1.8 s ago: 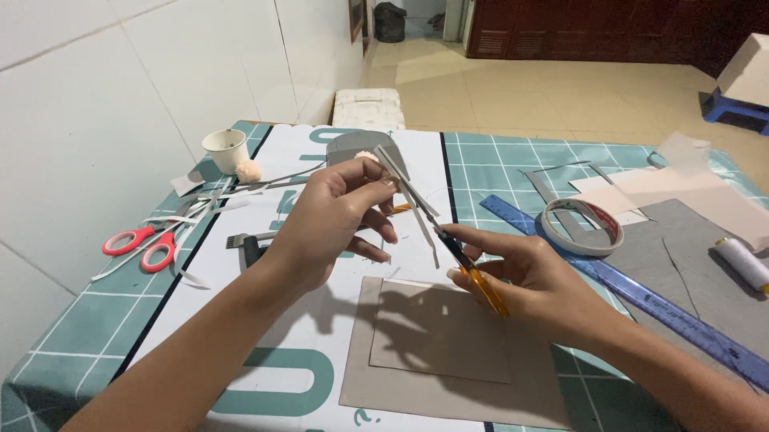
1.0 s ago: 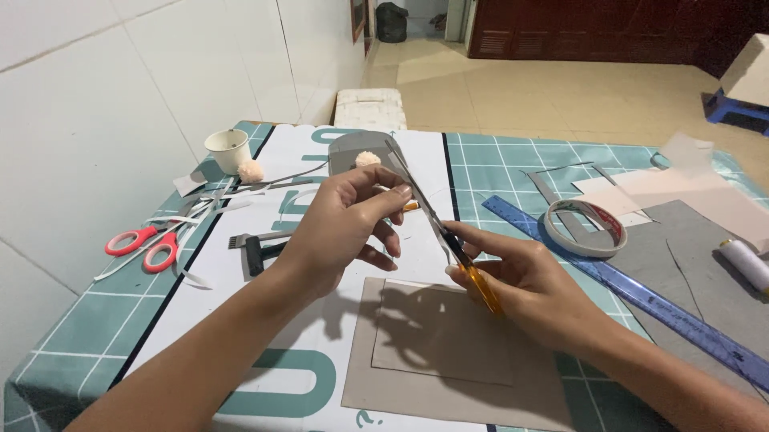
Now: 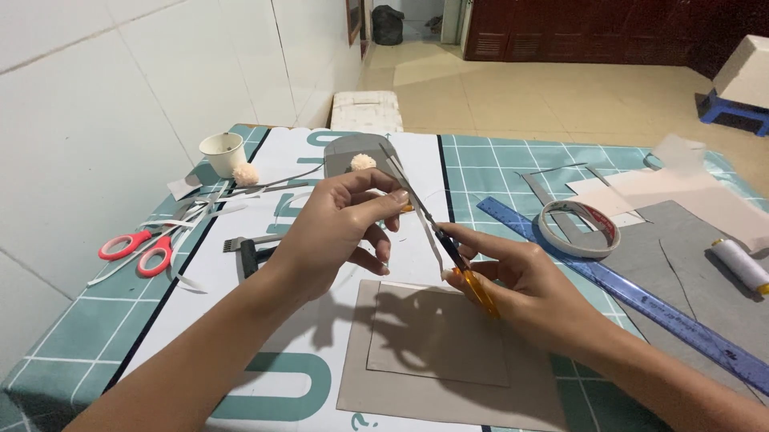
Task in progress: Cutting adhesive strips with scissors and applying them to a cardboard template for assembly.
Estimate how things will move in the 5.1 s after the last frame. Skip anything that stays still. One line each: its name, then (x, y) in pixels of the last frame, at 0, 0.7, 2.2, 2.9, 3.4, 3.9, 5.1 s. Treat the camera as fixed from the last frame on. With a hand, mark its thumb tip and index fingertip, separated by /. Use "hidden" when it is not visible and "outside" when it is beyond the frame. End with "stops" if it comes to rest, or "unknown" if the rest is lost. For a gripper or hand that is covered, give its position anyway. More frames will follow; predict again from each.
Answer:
yellow-handled scissors: (446, 244) (448, 242) (462, 257) (519, 282) stops
small gray rectangular card: (439, 334) (439, 334) (439, 334) (439, 334) (439, 334) (439, 334) (477, 344)
thin white adhesive strip: (396, 173) (393, 170) (383, 141) (407, 110) (437, 158) (438, 138) (436, 154)
thin white adhesive strip: (429, 234) (425, 233) (422, 186) (440, 196) (496, 208) (616, 171) (541, 145)
white tape backing strip: (424, 286) (424, 286) (424, 286) (424, 286) (424, 286) (424, 286) (429, 317)
left hand: (408, 194)/(405, 205) (406, 195)/(405, 203) (382, 188)/(365, 143) (407, 213)/(387, 116) (441, 254)/(428, 160) (463, 286)/(425, 154) (464, 259)/(434, 164)
right hand: (451, 280)/(434, 226) (456, 269)/(438, 223) (479, 270)/(462, 240) (492, 241)/(480, 251) (544, 174)/(532, 179) (661, 119)/(649, 125) (483, 264)/(539, 147)

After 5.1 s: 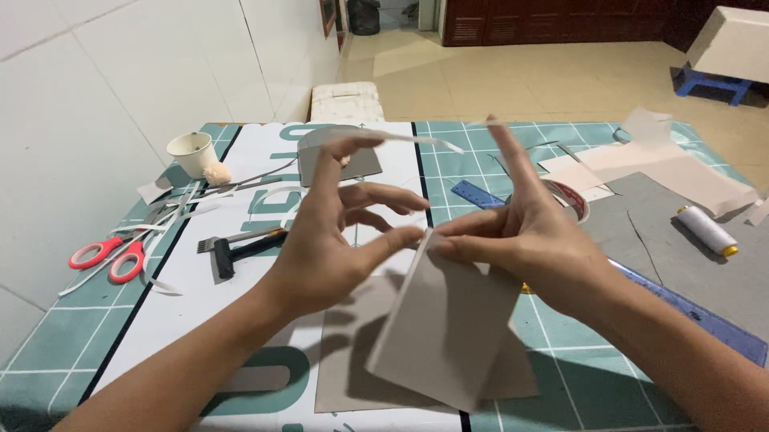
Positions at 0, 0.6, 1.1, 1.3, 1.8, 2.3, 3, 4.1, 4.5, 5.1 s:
small gray rectangular card: (447, 322) (474, 325) (444, 280) (437, 289) (424, 300) (426, 295) (424, 295) (450, 316) stops
thin white adhesive strip: (387, 137) (427, 257) (383, 124) (382, 120) (382, 139) (380, 165) (378, 172) (386, 216) (392, 202) (389, 217)
thin white adhesive strip: (494, 122) (454, 162) (488, 121) (475, 131) (470, 131) (492, 110) (469, 139) (462, 137) stops
white tape backing strip: (399, 300) (422, 327) (403, 263) (388, 270) (429, 231) (426, 221) (424, 220) (398, 294) stops
left hand: (423, 239)/(387, 147) (418, 250)/(425, 251) (419, 226)/(377, 136) (422, 232)/(375, 131) (423, 237)/(381, 149) (417, 231)/(375, 173) (415, 232)/(374, 175) (418, 234)/(389, 213) (411, 239)/(388, 205) (419, 235)/(397, 218)
right hand: (444, 243)/(496, 125) (449, 243)/(461, 160) (457, 209)/(497, 118) (457, 205)/(482, 128) (456, 217)/(480, 128) (460, 208)/(505, 109) (458, 203)/(483, 134) (440, 244)/(466, 137) stops

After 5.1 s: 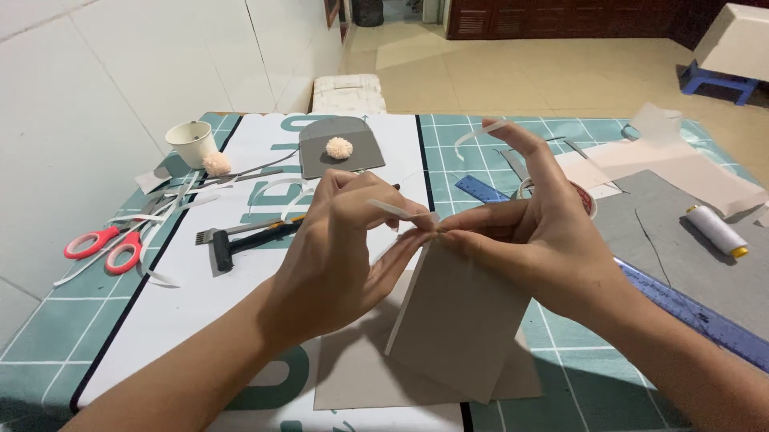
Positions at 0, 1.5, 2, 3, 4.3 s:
small gray rectangular card: (460, 317) (456, 318) (458, 318) (487, 256) (456, 292)
thin white adhesive strip: (399, 212) (405, 206) (419, 217) (211, 47) (413, 145)
thin white adhesive strip: (475, 132) (475, 131) (476, 133) (507, 136) (494, 131)
white tape backing strip: (407, 296) (406, 297) (408, 297) (326, 145) (268, 187)
left hand: (428, 232)/(408, 215) (430, 226)/(408, 211) (429, 223)/(417, 218) (301, 106)/(211, 53) (443, 253)/(413, 157)
right hand: (450, 238)/(478, 133) (453, 238)/(482, 132) (454, 237)/(484, 135) (479, 194)/(514, 133) (464, 211)/(503, 128)

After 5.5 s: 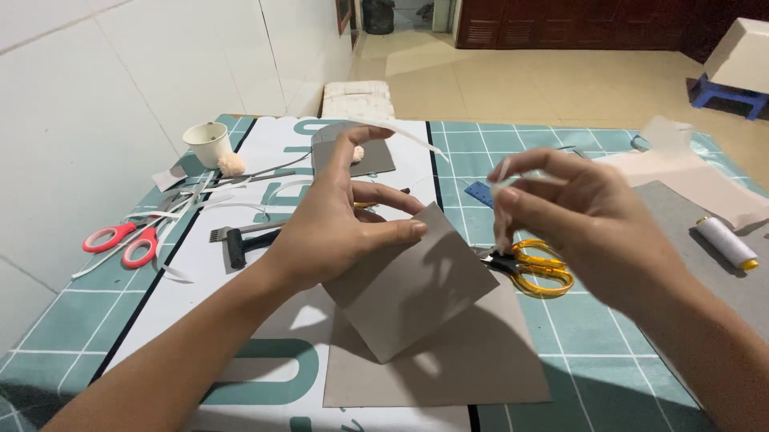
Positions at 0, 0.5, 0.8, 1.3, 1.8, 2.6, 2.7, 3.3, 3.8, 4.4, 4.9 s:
small gray rectangular card: (406, 278) (381, 265) (400, 287) (401, 285) (400, 286) (407, 285) (408, 285) (409, 286) (409, 285) (407, 286) (403, 289)
thin white adhesive strip: (396, 128) (371, 113) (409, 130) (407, 143) (404, 163) (419, 152) (423, 154) (426, 155) (427, 154) (427, 154) (403, 163)
thin white adhesive strip: (499, 198) (508, 195) (452, 241) (490, 275) (470, 250) (456, 239) (457, 239) (460, 237) (462, 237) (461, 241) (462, 249)
left hand: (423, 230)/(395, 142) (393, 210)/(369, 125) (422, 239)/(405, 146) (408, 233)/(405, 157) (410, 220)/(395, 169) (421, 217)/(411, 159) (420, 216)/(410, 159) (426, 218)/(416, 160) (433, 213)/(421, 158) (432, 203)/(420, 158) (425, 201)/(391, 164)
right hand: (502, 203)/(487, 191) (518, 170)/(512, 170) (452, 250)/(444, 264) (459, 261)/(436, 182) (472, 239)/(458, 175) (461, 238)/(474, 200) (461, 238)/(474, 199) (463, 232)/(478, 200) (463, 232)/(478, 201) (462, 235)/(477, 206) (463, 249)/(458, 236)

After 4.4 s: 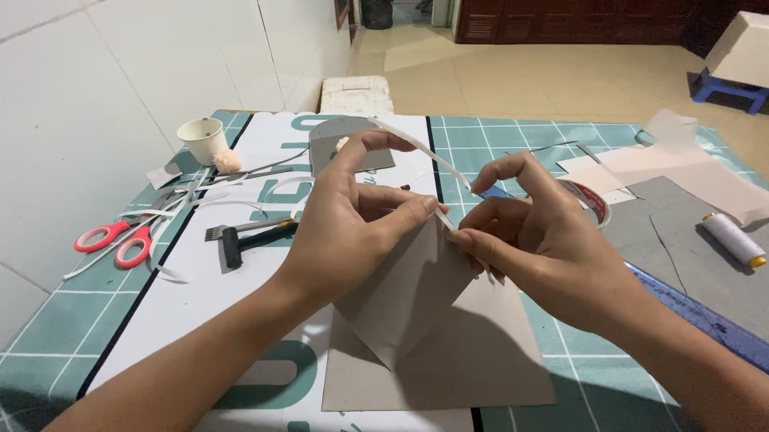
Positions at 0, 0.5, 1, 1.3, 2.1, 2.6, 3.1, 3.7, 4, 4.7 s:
small gray rectangular card: (405, 286) (401, 289) (390, 282) (392, 279) (394, 275) (392, 276) (381, 282) (365, 289) (363, 322) (367, 316)
thin white adhesive strip: (425, 149) (401, 158) (385, 150) (386, 142) (382, 136) (380, 135) (420, 104) (447, 152) (459, 140) (443, 184)
thin white adhesive strip: (461, 239) (462, 247) (459, 249) (464, 252) (463, 253) (463, 253) (456, 260) (445, 272) (446, 281) (443, 274)
left hand: (431, 200)/(418, 153) (424, 198)/(388, 159) (408, 192)/(376, 145) (419, 194)/(376, 143) (416, 196)/(372, 140) (416, 199)/(372, 138) (429, 247)/(406, 116) (427, 258)/(444, 166) (403, 239)/(454, 144) (424, 252)/(427, 179)
right hand: (462, 233)/(477, 203) (463, 248)/(457, 233) (467, 262)/(461, 244) (465, 259)/(451, 261) (459, 264)/(453, 270) (459, 264)/(455, 276) (453, 269)/(448, 286) (444, 283)/(446, 301) (450, 293)/(440, 309) (441, 282)/(466, 315)

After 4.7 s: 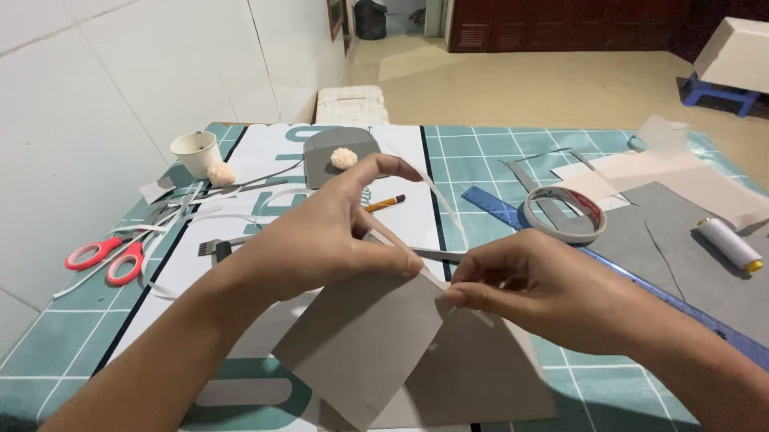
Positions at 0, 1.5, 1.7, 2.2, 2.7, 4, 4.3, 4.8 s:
small gray rectangular card: (364, 330) (452, 155) (420, 197) (449, 291) (457, 325) (457, 356) stops
thin white adhesive strip: (437, 196) (347, 119) (335, 106) (377, 174) (366, 181) (388, 319) stops
thin white adhesive strip: (440, 286) hidden (453, 271) (434, 364) (483, 395) (543, 393) stops
left hand: (420, 264)/(422, 190) (386, 192)/(350, 128) (361, 174)/(337, 117) (423, 239)/(382, 184) (349, 156)/(359, 171) (421, 285)/(393, 310) (419, 286)/(390, 308) (412, 280)/(388, 306)
right hand: (438, 294)/(464, 326) (514, 200)/(533, 187) (502, 250)/(466, 163) (465, 224)/(478, 199) (450, 258)/(461, 228) (424, 287)/(404, 308) (426, 283)/(406, 306) (443, 260)/(422, 294)

